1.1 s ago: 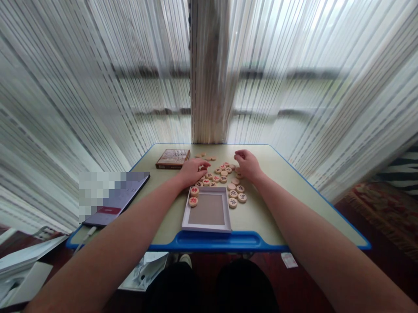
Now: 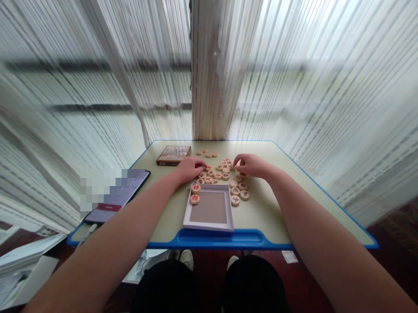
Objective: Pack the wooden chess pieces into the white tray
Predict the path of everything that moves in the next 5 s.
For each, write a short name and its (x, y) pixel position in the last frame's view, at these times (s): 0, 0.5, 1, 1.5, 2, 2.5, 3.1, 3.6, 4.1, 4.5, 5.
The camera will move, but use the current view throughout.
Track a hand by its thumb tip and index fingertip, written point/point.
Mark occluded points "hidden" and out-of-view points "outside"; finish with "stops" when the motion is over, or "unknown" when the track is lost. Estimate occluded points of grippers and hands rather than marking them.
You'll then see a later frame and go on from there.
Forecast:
right hand: (239, 169)/(234, 167) (237, 165)/(233, 160) (237, 165)/(231, 164) (226, 174)/(221, 172) (227, 174)/(221, 171) (227, 169)/(229, 175) (241, 181)/(238, 178) (241, 180)/(235, 177) (232, 181)/(231, 178) (243, 173)/(237, 168) (237, 163)/(239, 163)

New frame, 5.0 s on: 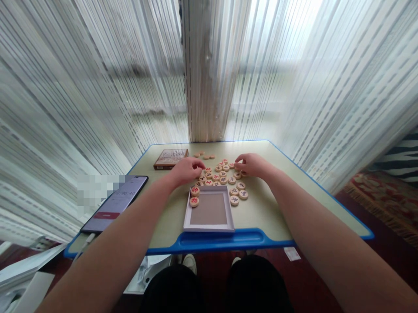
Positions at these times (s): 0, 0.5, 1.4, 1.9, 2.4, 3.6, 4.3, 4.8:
wooden chess piece marked red 帅: (195, 190) (195, 190) (195, 190) (197, 192) (197, 192) (197, 192) (196, 192) (199, 199)
wooden chess piece marked red 炮: (233, 165) (221, 167) (214, 196) (213, 200) (202, 201) (199, 201) (198, 201) (202, 208)
left hand: (199, 170)/(205, 170) (197, 176)/(201, 180) (197, 189)/(196, 188) (198, 188)/(197, 188) (195, 188)/(198, 189) (194, 189)/(197, 190) (195, 189)/(197, 190) (200, 184)/(197, 186)
right hand: (235, 163)/(236, 163) (226, 175)/(221, 169) (215, 199)/(208, 197) (214, 206)/(209, 200) (201, 208)/(196, 199) (207, 202)/(206, 202) (200, 206)/(200, 201) (235, 150)/(233, 149)

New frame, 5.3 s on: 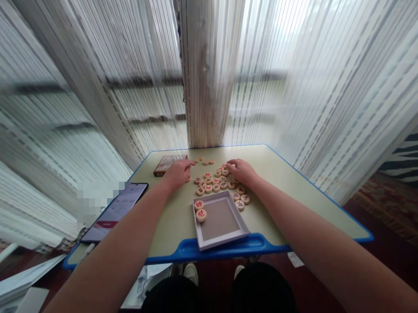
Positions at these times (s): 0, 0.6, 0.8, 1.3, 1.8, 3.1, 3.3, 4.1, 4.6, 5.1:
wooden chess piece with red character: hidden hidden hidden hidden (203, 163) (210, 199) (211, 212) (208, 226) (204, 226) (203, 226)
left hand: (188, 167)/(195, 164) (200, 167)/(202, 159) (200, 172)/(204, 162) (203, 171)/(201, 162) (200, 171)/(201, 172) (198, 176)/(198, 180) (200, 177)/(202, 181) (198, 178)/(197, 182) (195, 179)/(194, 185) (195, 180)/(194, 186)
right hand: (227, 163)/(226, 164) (208, 163)/(207, 156) (205, 166)/(202, 166) (201, 165)/(195, 166) (201, 165)/(201, 166) (216, 201)/(206, 205) (217, 214)/(209, 220) (212, 231)/(216, 223) (209, 226)/(215, 223) (208, 228)/(216, 224)

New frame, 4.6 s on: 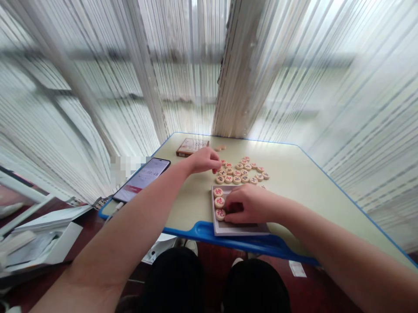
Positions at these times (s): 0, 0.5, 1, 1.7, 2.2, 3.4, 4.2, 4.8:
left hand: (218, 167)/(216, 173) (217, 168)/(215, 174) (217, 169)/(215, 175) (218, 167)/(215, 173) (218, 167)/(215, 173) (217, 167)/(213, 171) (216, 162)/(211, 166) (210, 158)/(222, 153)
right hand: (227, 216)/(233, 214) (226, 217)/(234, 216) (223, 204)/(222, 202) (222, 197)/(221, 199) (222, 191)/(221, 192) (222, 202)/(218, 204) (262, 151)/(258, 154) (264, 155)/(260, 157)

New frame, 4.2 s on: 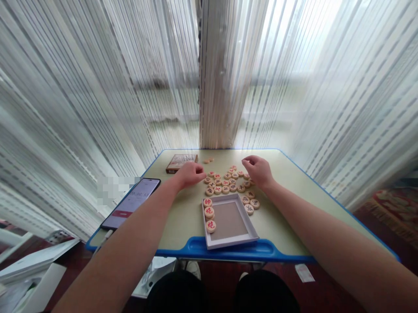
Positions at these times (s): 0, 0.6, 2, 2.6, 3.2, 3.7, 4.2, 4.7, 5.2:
round wooden chess piece: hidden hidden hidden (206, 169) (202, 161) (201, 163) (203, 162) (203, 164) (206, 161)
left hand: (204, 175)/(200, 179) (198, 171)/(210, 165) (212, 167)/(214, 169) (208, 167)/(209, 165) (201, 157)/(204, 157) (199, 161)/(204, 160) (203, 166)/(205, 163) (204, 165)/(205, 163) (208, 161)/(209, 161)
right hand: (245, 160)/(242, 162) (248, 163)/(245, 164) (249, 163)/(247, 165) (251, 163)/(248, 166) (223, 170)/(217, 166) (218, 173)/(213, 169) (219, 168)/(219, 170) (221, 170)/(219, 171) (231, 166)/(231, 169)

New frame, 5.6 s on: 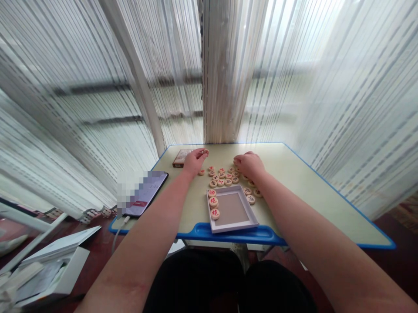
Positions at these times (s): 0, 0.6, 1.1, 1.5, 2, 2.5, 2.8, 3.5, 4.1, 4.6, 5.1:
white tray: (232, 208) (232, 208) (232, 208) (232, 208) (232, 208) (231, 194) (230, 194) (232, 195) stops
wooden chess piece marked red 帅: (212, 193) (212, 193) (212, 193) (212, 193) (212, 193) (214, 180) (215, 179) (216, 185) stops
wooden chess piece marked red 炮: (213, 202) (213, 202) (213, 202) (213, 202) (213, 202) (215, 187) (215, 185) (219, 193) stops
wooden chess piece with red character: (216, 213) (216, 213) (216, 213) (216, 213) (216, 213) (216, 197) (215, 194) (221, 202) stops
round wooden chess piece: (206, 152) (208, 161) (208, 160) (211, 160) (212, 162) (216, 160) (216, 156) (219, 163) stops
left hand: (207, 154)/(207, 150) (213, 162)/(212, 162) (212, 161)/(210, 161) (211, 159)/(210, 158) (213, 160)/(213, 161) (216, 160)/(214, 161) (216, 155)/(213, 156) (219, 164)/(217, 163) stops
right hand: (236, 160)/(234, 160) (233, 164)/(230, 161) (226, 166)/(224, 164) (224, 175)/(223, 172) (223, 189)/(228, 188) (225, 177)/(228, 179) (228, 176)/(224, 178) (230, 177)/(227, 179) (219, 201)/(214, 186) (216, 185)/(216, 186) (222, 183)/(217, 183)

